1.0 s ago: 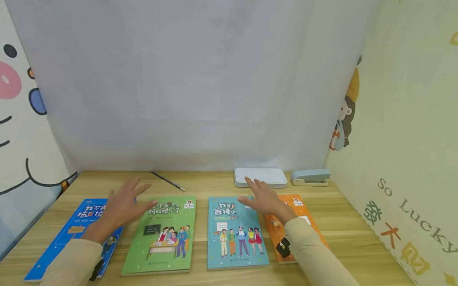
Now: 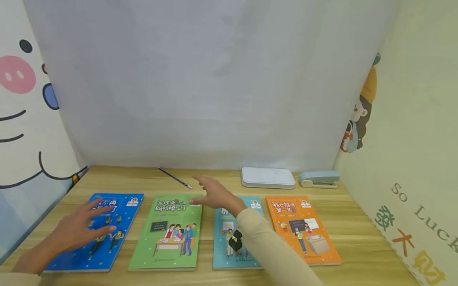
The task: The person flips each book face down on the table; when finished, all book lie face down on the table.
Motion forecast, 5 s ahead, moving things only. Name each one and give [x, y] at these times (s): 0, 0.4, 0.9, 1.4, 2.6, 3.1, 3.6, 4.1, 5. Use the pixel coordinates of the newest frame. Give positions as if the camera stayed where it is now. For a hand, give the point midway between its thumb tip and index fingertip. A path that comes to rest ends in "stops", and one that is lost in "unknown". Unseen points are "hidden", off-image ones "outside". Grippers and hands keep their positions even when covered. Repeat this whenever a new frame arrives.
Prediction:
blue book: [99, 230] [99, 230] [99, 230] [99, 230] [99, 230] [99, 229] [100, 228] [101, 228] [109, 213]
left hand: [118, 214] [113, 221] [110, 229] [109, 234] [106, 240] [107, 241] [106, 240] [106, 240] [114, 229]
right hand: [189, 186] [173, 185] [153, 185] [141, 187] [132, 192] [131, 188] [135, 186] [133, 190] [139, 178]

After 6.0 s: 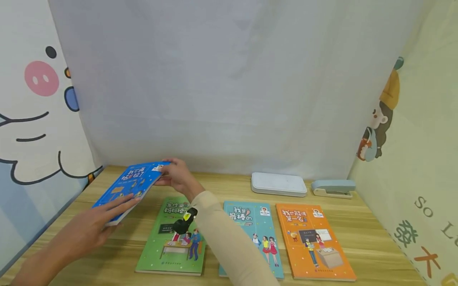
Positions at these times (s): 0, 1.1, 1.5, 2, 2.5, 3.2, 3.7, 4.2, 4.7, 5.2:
blue book: [127, 191] [129, 185] [130, 181] [125, 181] [120, 185] [118, 185] [119, 187] [123, 188] [126, 193] [124, 195]
left hand: [136, 209] [117, 199] [108, 194] [107, 188] [97, 184] [91, 181] [95, 183] [102, 181] [112, 176] [112, 180]
right hand: [161, 164] [160, 163] [163, 154] [164, 160] [160, 162] [159, 164] [161, 168] stops

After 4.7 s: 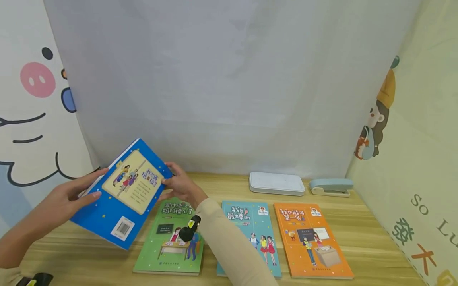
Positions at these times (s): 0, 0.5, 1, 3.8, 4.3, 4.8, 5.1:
blue book: [124, 193] [122, 196] [117, 194] [102, 226] stops
left hand: [110, 177] [109, 180] [99, 182] unknown
right hand: [162, 170] [161, 170] [160, 170] [141, 201] [142, 200] [148, 189] [163, 182]

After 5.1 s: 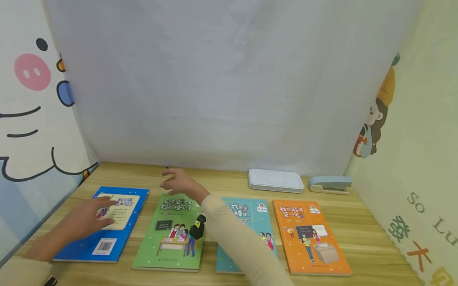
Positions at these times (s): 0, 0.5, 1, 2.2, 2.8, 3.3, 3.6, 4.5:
green book: [171, 230] [171, 230] [171, 230] [171, 230] [173, 231] [173, 230] [173, 229] [176, 216]
left hand: [121, 209] [162, 224] [172, 239] [173, 246] [174, 246] [174, 245] [175, 245] [180, 233]
right hand: [162, 178] [187, 178] [197, 182] [197, 191] [193, 193] [197, 192] [198, 192] [202, 179]

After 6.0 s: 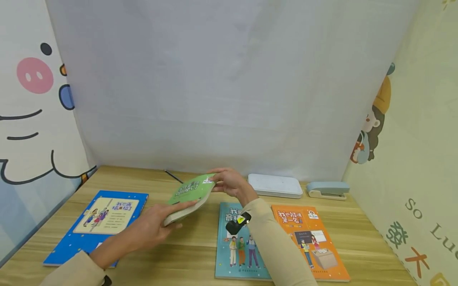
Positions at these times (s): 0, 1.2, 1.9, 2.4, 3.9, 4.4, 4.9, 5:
green book: [182, 202] [177, 206] [172, 199] [166, 197] [173, 203] stops
left hand: [189, 209] [178, 196] [160, 184] [150, 179] [158, 175] [170, 186] [168, 187] [166, 187]

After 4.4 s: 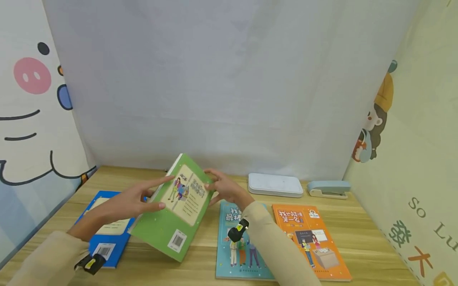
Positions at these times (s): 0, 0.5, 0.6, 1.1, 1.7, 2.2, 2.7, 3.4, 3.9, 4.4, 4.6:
green book: [175, 207] [175, 205] [174, 204] [168, 200] [169, 205] [171, 218] [168, 227] stops
left hand: [170, 186] [167, 188] [165, 188] [155, 187] [156, 192] [158, 206] [159, 215] [159, 219] stops
right hand: [201, 177] [201, 174] [202, 174] [201, 177] [198, 190] [198, 198] [196, 207] [194, 209] stops

